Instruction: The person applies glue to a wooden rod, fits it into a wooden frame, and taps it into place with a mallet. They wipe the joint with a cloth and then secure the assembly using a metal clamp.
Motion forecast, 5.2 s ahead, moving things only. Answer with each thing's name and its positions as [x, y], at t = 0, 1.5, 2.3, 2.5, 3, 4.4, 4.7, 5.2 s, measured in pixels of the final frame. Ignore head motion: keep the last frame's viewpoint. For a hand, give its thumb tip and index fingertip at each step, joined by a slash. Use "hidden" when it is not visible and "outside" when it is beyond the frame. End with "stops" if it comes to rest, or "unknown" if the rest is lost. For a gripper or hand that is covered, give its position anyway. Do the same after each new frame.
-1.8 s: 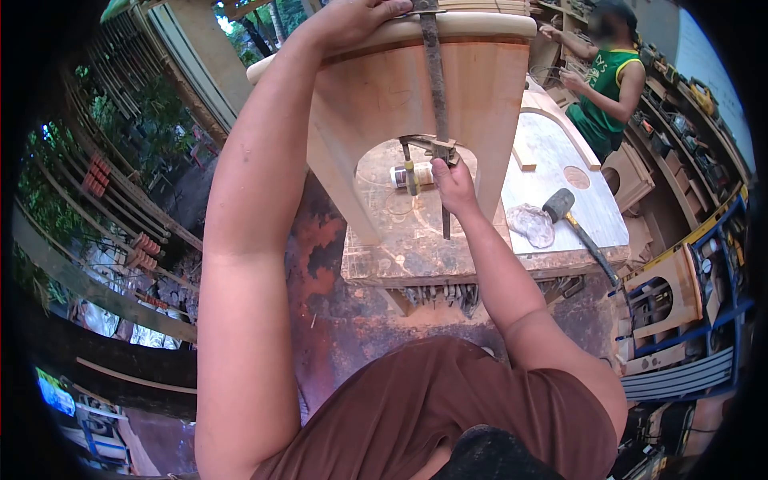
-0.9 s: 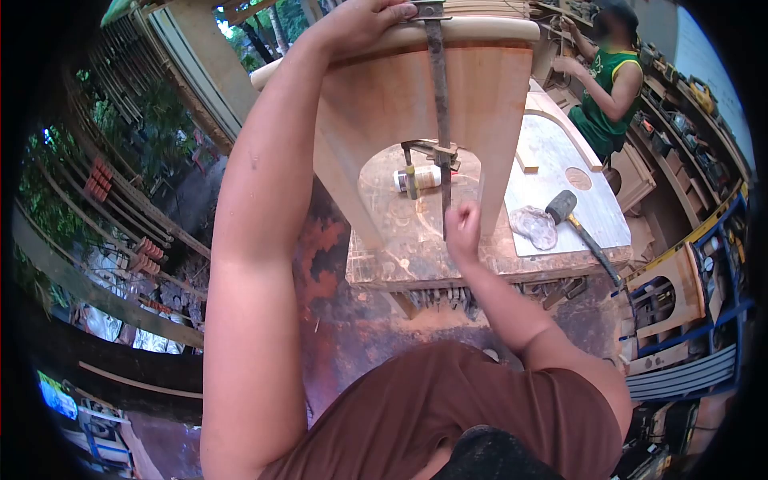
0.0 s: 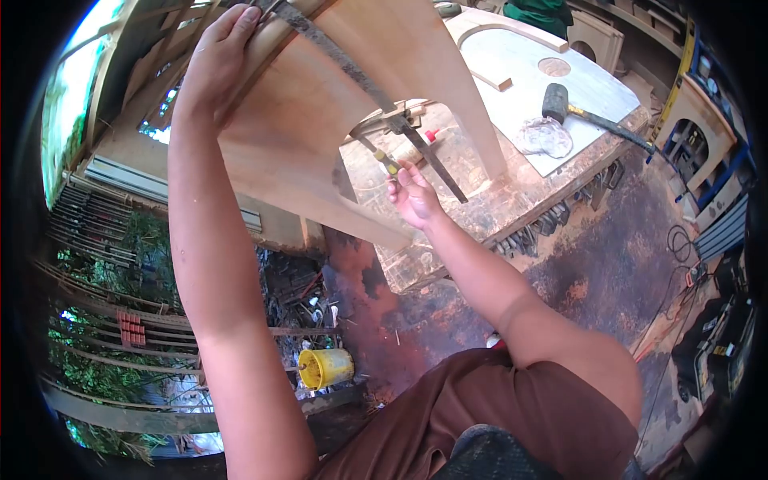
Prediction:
left hand: [252, 10]/[254, 11] [251, 4]/[258, 4] [250, 8]/[260, 20] [249, 6]/[257, 18] [247, 10]/[253, 20] [236, 1]/[261, 11] stops
right hand: [405, 166]/[398, 161] [404, 163]/[392, 162] [373, 168]/[382, 167] [374, 158]/[384, 153] [371, 159]/[383, 150] [370, 165]/[374, 163] [371, 161]/[384, 143] [372, 161]/[383, 143]

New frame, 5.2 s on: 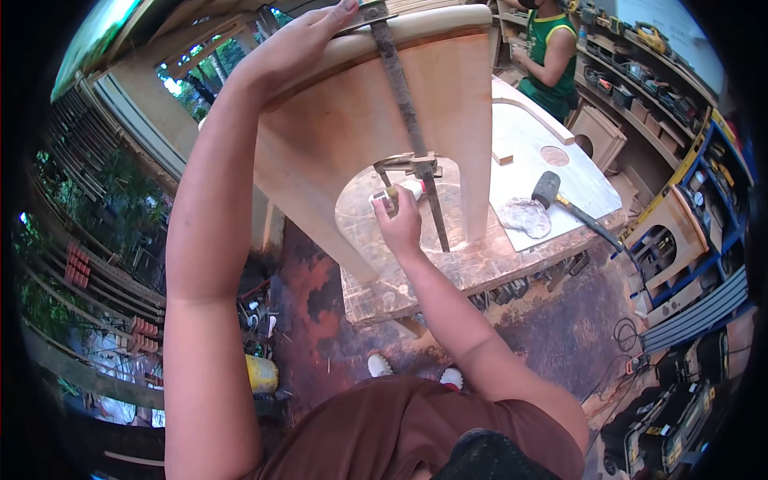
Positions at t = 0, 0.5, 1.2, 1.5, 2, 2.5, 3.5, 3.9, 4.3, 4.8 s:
left hand: [350, 2]/[351, 17] [354, 2]/[350, 15] [362, 4]/[360, 17] [363, 6]/[362, 22] [365, 7]/[361, 21] [364, 9]/[356, 20] [329, 2]/[328, 28] [333, 37]/[318, 52] [329, 34]/[323, 45] [328, 35]/[321, 45]
right hand: [378, 194]/[392, 181] [375, 195]/[384, 187] [374, 190]/[389, 177] [374, 192]/[377, 186] [372, 182]/[377, 182] [378, 186]/[387, 194] [376, 185]/[382, 186] [376, 190]/[378, 190] [376, 189]/[378, 191] [378, 190]/[387, 187]

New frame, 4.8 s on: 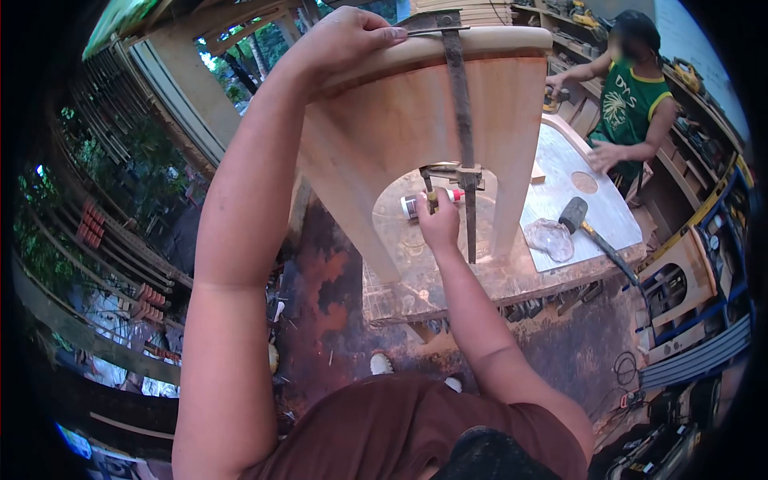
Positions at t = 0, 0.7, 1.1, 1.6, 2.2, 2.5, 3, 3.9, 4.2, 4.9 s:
left hand: [401, 33]/[390, 42] [403, 34]/[390, 41] [406, 38]/[391, 45] [407, 37]/[387, 48] [409, 38]/[389, 57] [407, 37]/[388, 56] [410, 39]/[392, 52] stops
right hand: [418, 193]/[426, 192] [414, 196]/[415, 197] [414, 193]/[416, 189] [415, 190]/[419, 192] [418, 188]/[418, 191] [420, 187]/[426, 188] [417, 189]/[424, 187] [415, 200]/[411, 197] [418, 197]/[422, 194] [420, 198]/[425, 191]

